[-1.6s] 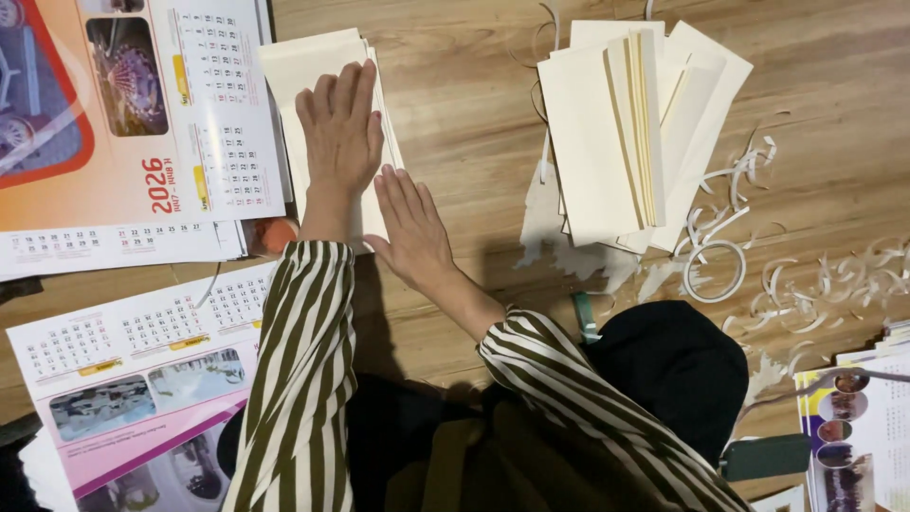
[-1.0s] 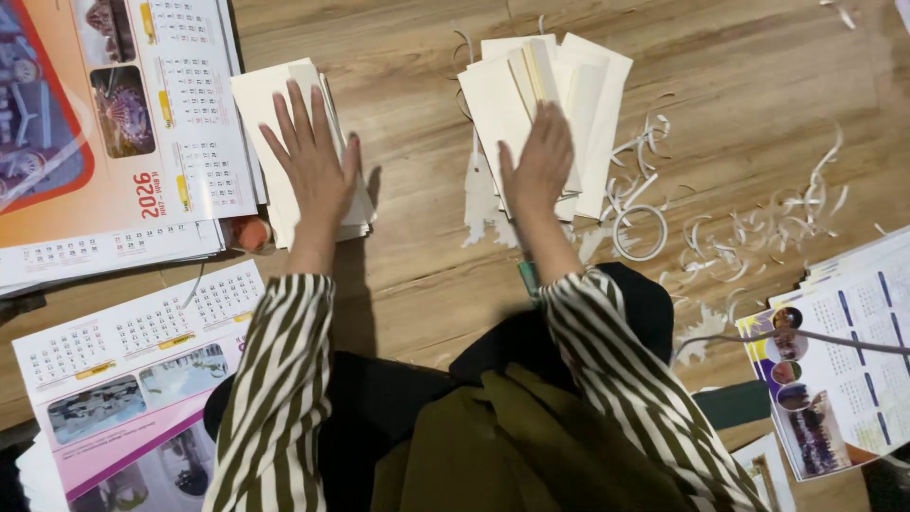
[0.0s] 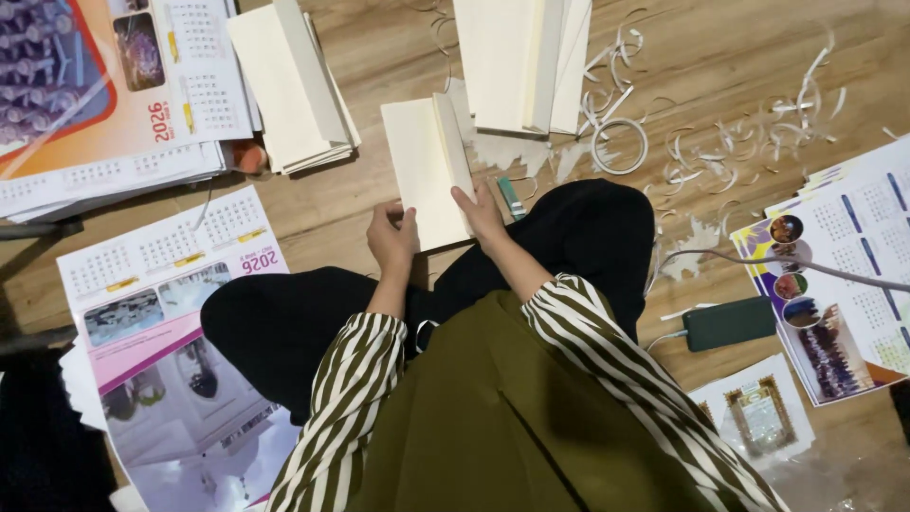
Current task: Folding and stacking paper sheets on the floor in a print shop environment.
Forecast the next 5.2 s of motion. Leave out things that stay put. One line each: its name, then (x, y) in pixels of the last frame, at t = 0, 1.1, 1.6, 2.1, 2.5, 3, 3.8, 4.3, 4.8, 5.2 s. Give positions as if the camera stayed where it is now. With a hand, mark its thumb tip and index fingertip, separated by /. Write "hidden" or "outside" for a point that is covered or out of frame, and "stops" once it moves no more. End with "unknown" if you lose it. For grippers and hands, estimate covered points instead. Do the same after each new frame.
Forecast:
bundle of folded cream paper sheets: (428, 171) (536, 112) (437, 159) (579, 114) (449, 163) (439, 157) (520, 131) (449, 153) (535, 122) (528, 121)
left hand: (411, 212)/(401, 211) (384, 212)/(382, 215) (416, 204)/(409, 205) (400, 200)/(400, 201) (408, 214)/(400, 213) (429, 212)/(401, 186) (408, 215)/(392, 203) (426, 211)/(397, 184) (376, 201)/(370, 200) (400, 210)/(397, 209)
right hand: (452, 188)/(463, 190) (531, 157)/(550, 149) (464, 190)/(479, 178) (561, 154)/(577, 154) (462, 192)/(480, 183) (462, 194)/(470, 185) (533, 164)/(533, 159) (456, 199)/(467, 179) (537, 165)/(547, 157) (529, 158)/(537, 154)

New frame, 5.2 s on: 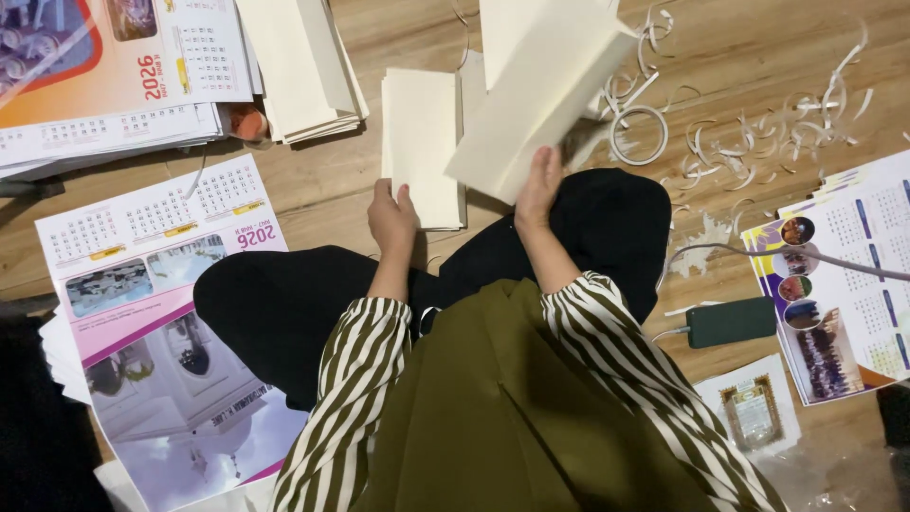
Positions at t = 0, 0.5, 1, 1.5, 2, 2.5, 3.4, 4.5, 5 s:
bundle of folded cream paper sheets: (540, 100) (448, 146) (433, 157) (415, 144) (422, 142) (441, 181) (349, 47) (307, 71) (294, 74)
fanned pile of cream paper sheets: (515, 26) (515, 26) (515, 26) (515, 26) (515, 26) (515, 26) (515, 26) (515, 26) (537, 58)
left hand: (402, 189)/(399, 188) (386, 189)/(374, 184) (420, 207)/(405, 195) (384, 206)/(341, 176) (396, 161)/(388, 111) (415, 169)/(431, 155) (253, 104)/(225, 75) (337, 43)/(325, 3) (441, 177)/(429, 133)
right hand: (540, 140)/(547, 135) (461, 179)/(476, 177) (462, 183)/(486, 163) (475, 169)/(473, 165) (471, 177)/(459, 161) (452, 194)/(443, 170) (379, 41)/outside (398, 56)/(401, 18) (546, 79)/(603, 79)

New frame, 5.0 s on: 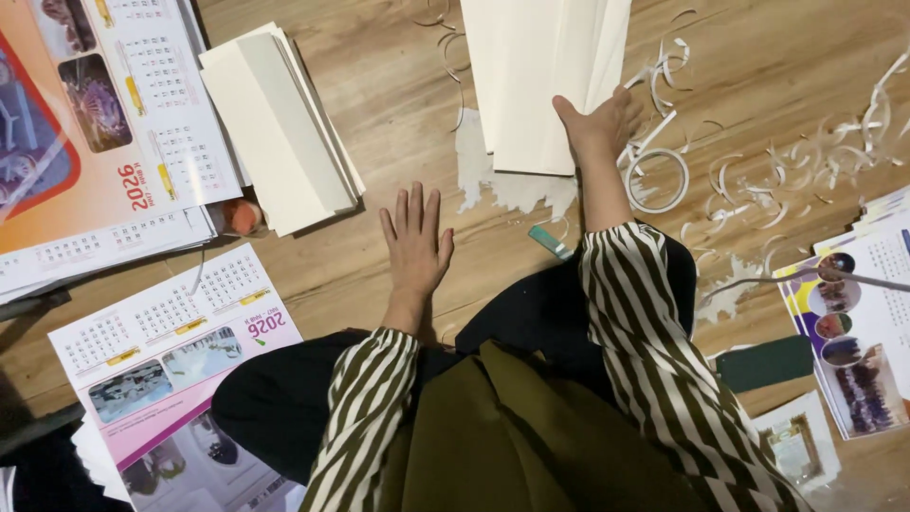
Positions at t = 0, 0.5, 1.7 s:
fanned pile of cream paper sheets: (543, 74) (438, 55) outside
left hand: (451, 232)/(432, 190) (461, 232)/(441, 190) (447, 205)/(428, 162)
right hand: (557, 102)/(623, 92) (459, 90)/(524, 68) outside

